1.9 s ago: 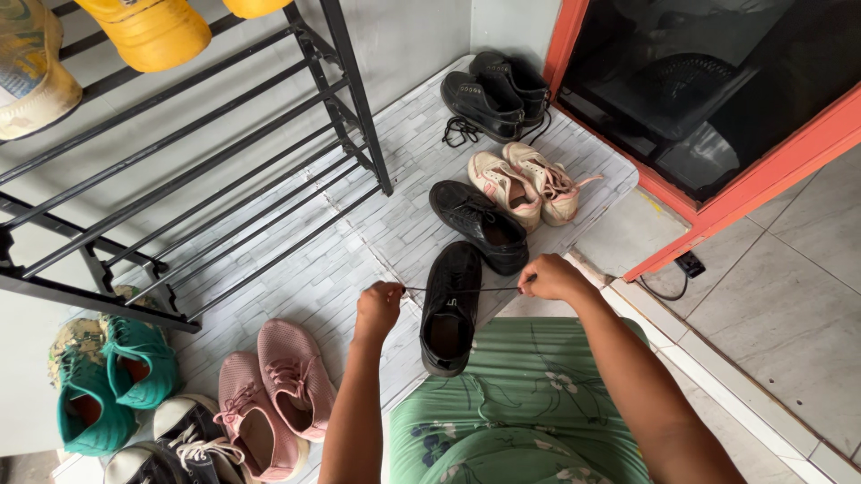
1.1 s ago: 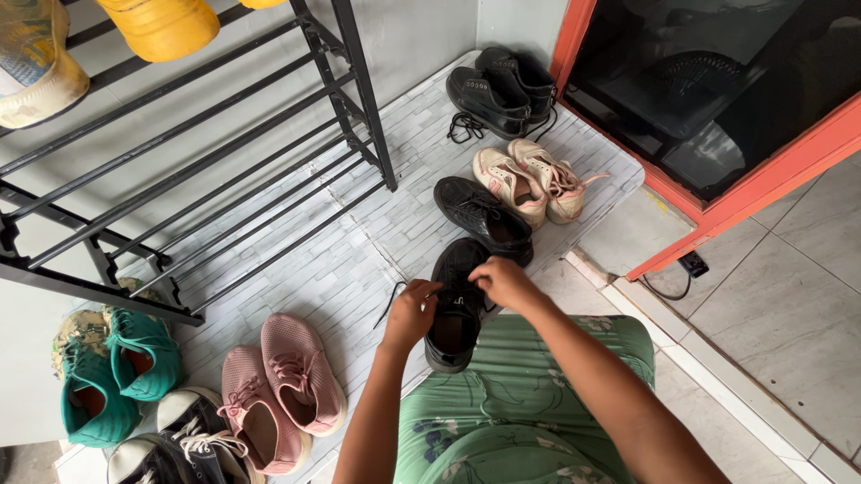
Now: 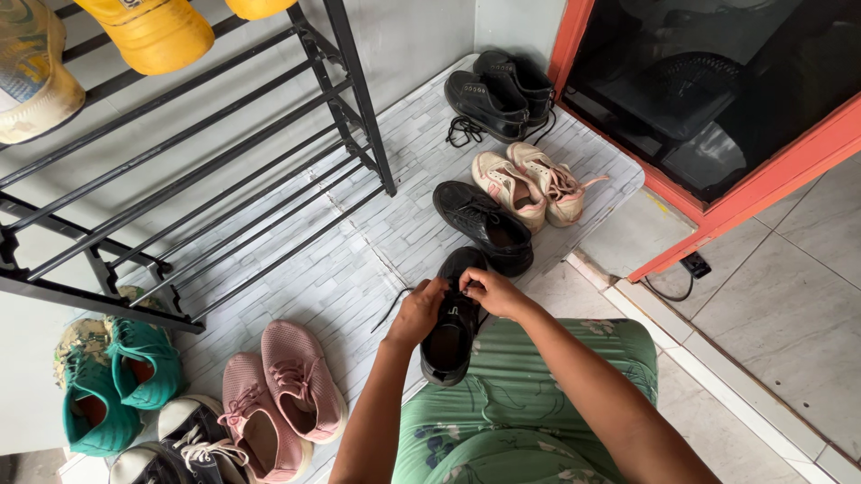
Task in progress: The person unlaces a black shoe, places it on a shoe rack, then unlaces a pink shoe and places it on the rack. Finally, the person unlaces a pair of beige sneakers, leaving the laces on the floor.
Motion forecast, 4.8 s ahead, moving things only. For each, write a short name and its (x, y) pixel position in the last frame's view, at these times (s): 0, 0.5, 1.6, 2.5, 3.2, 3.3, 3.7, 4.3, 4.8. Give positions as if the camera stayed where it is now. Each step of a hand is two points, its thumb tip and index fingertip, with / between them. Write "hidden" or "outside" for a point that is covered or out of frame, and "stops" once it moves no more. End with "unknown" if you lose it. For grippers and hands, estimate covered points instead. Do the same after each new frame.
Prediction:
left hand: (442, 293)/(445, 284) (451, 311)/(448, 296) (448, 299)/(447, 296) (441, 294)/(443, 292) (440, 312)/(444, 302) (439, 315)/(441, 306) (442, 303)/(441, 296) (438, 302)/(438, 288) (430, 296)/(428, 282)
right hand: (465, 292)/(464, 291) (473, 306)/(470, 298) (467, 306)/(469, 299) (462, 297)/(460, 298) (463, 295)/(460, 297) (462, 297)/(458, 299) (459, 316)/(459, 296) (460, 311)/(457, 297) (461, 305)/(458, 296)

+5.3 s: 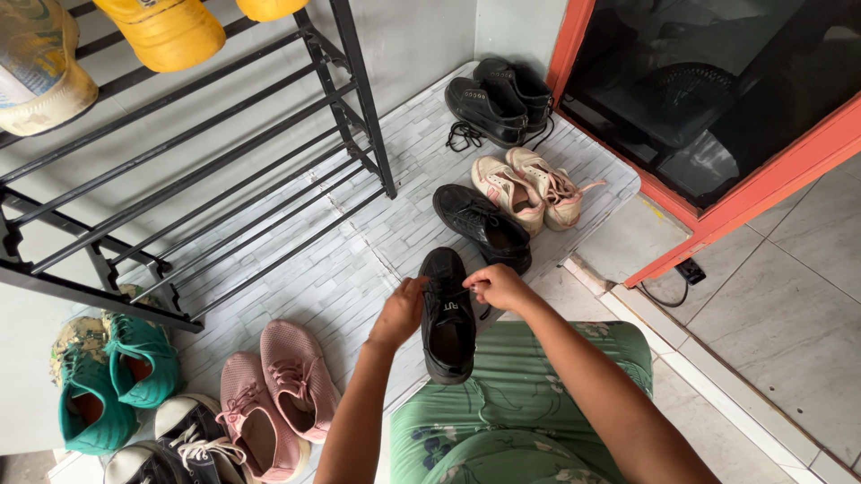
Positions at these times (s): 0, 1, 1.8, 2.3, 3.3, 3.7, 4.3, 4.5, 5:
black shoelace: (445, 290) (440, 284) (443, 292) (440, 291) (439, 291) (438, 294) (417, 304) stops
left hand: (420, 295)/(426, 278) (422, 311)/(422, 295) (448, 317)/(437, 306) (427, 308)/(432, 303) (429, 309)/(437, 300) (428, 310)/(432, 307) (378, 313)/(376, 310) (369, 316)/(369, 314) (350, 326)/(348, 325)
right hand: (474, 287)/(465, 286) (460, 248)/(457, 237) (470, 263)/(469, 260) (451, 291)/(453, 284) (453, 301)/(454, 298) (450, 307)/(449, 303) (451, 293)/(444, 281) (451, 292)/(441, 283) (436, 286)/(436, 284)

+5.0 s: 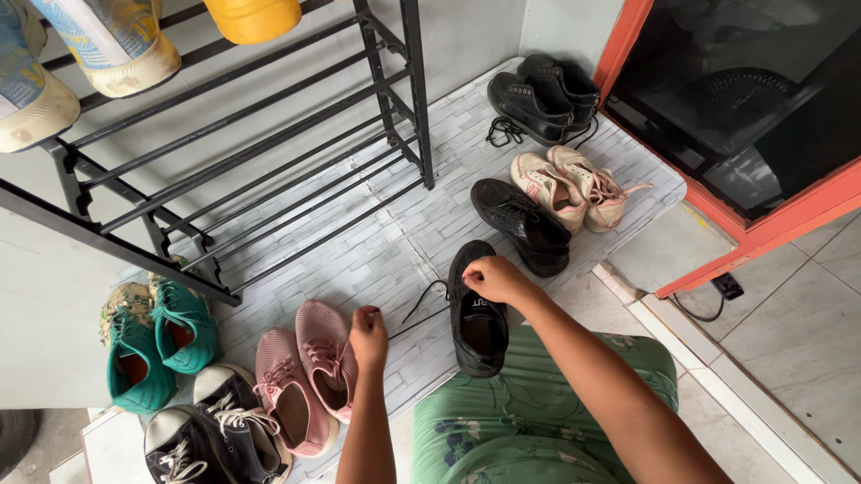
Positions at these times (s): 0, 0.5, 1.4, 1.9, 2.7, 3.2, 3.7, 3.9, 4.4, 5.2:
black shoelace: (440, 298) (445, 285) (457, 275) (470, 288) stops
left hand: (377, 313)/(375, 312) (409, 313)/(404, 299) (432, 258)/(437, 250) (461, 276)/(461, 273) (485, 300)/(484, 297) (489, 298)/(485, 298) (471, 284)/(475, 279) (445, 280)/(451, 271) (458, 300)/(459, 295) (470, 315)/(463, 299)
right hand: (467, 281)/(466, 278) (454, 262)/(454, 263) (478, 289)/(476, 273) (488, 314)/(494, 292) (503, 296)/(496, 296) (501, 297)/(494, 296) (512, 278)/(507, 276) (546, 249)/(543, 250) (514, 304)/(513, 303) (500, 272)/(501, 269)

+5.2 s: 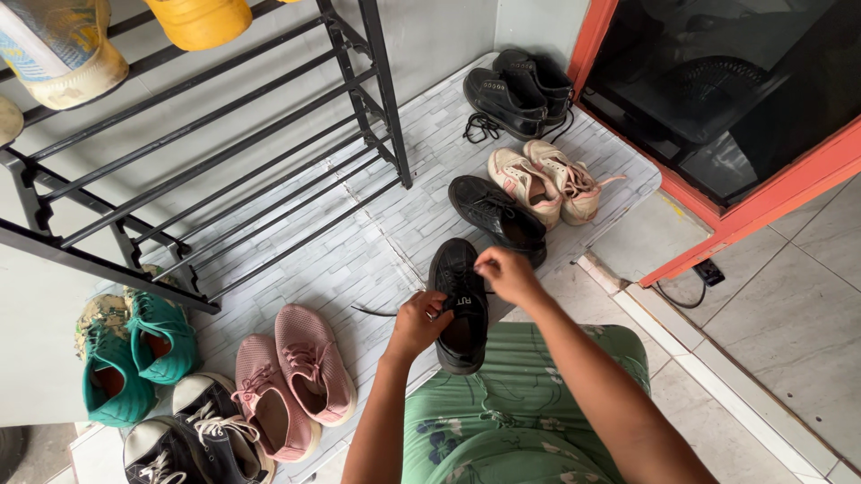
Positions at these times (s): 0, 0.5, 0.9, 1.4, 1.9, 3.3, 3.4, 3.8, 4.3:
black shoelace: (455, 286) (448, 291) (448, 290) (439, 292) (425, 305) (427, 282) (423, 275) (425, 271) (457, 284)
left hand: (450, 313)/(443, 298) (439, 307)/(443, 304) (436, 302)/(442, 301) (395, 288)/(400, 288) (406, 306)/(405, 306) (401, 270)/(408, 264) (395, 263)/(401, 259) (384, 250)/(388, 249) (455, 292)/(453, 287)
right hand: (479, 269)/(480, 266) (456, 298)/(458, 295) (453, 301)/(455, 296) (458, 273)/(461, 265) (436, 285)/(439, 282) (442, 293)/(451, 291) (450, 287)/(459, 286) (455, 280)/(463, 277) (482, 302)/(482, 296)

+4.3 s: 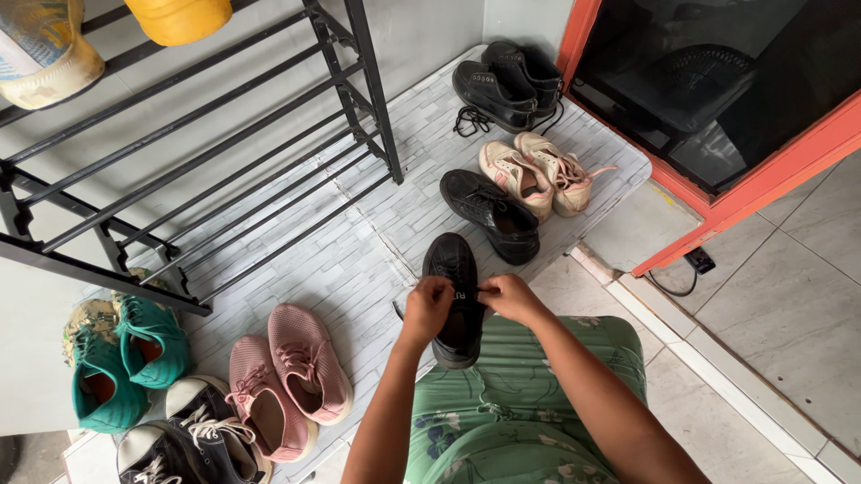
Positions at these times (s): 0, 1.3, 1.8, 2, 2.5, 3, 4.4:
left hand: (450, 288)/(448, 283) (425, 278)/(428, 271) (432, 309)/(436, 300) (426, 305)/(427, 299) (426, 292)/(423, 289) (439, 286)/(429, 301) (449, 285)/(449, 284)
right hand: (478, 298)/(477, 291) (510, 259)/(507, 260) (485, 281)/(483, 270) (487, 300)/(485, 292) (486, 270)/(504, 282) (472, 285)/(481, 291) (467, 288)/(462, 285)

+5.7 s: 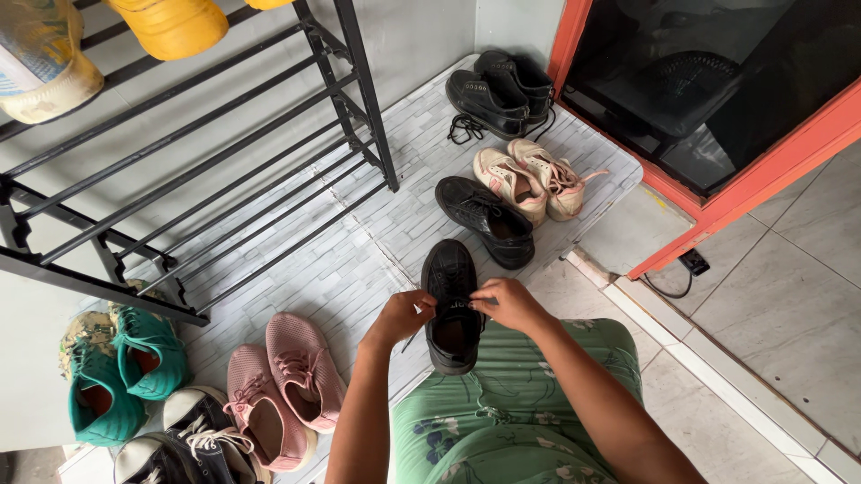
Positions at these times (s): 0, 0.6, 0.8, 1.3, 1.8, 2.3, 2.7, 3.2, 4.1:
left hand: (430, 312)/(435, 303) (425, 308)/(424, 311) (437, 290)/(443, 286) (447, 286)/(453, 280) (449, 290)/(452, 279) (454, 291)/(453, 283) (450, 292)/(452, 287) (449, 294)/(448, 290) (421, 288)/(424, 284)
right hand: (473, 306)/(472, 297) (475, 288)/(472, 296) (475, 282)/(470, 290) (473, 274)/(466, 277) (470, 283)/(465, 274) (462, 284)/(457, 281) (465, 283)/(458, 281) (463, 289)/(461, 283) (469, 305)/(472, 302)

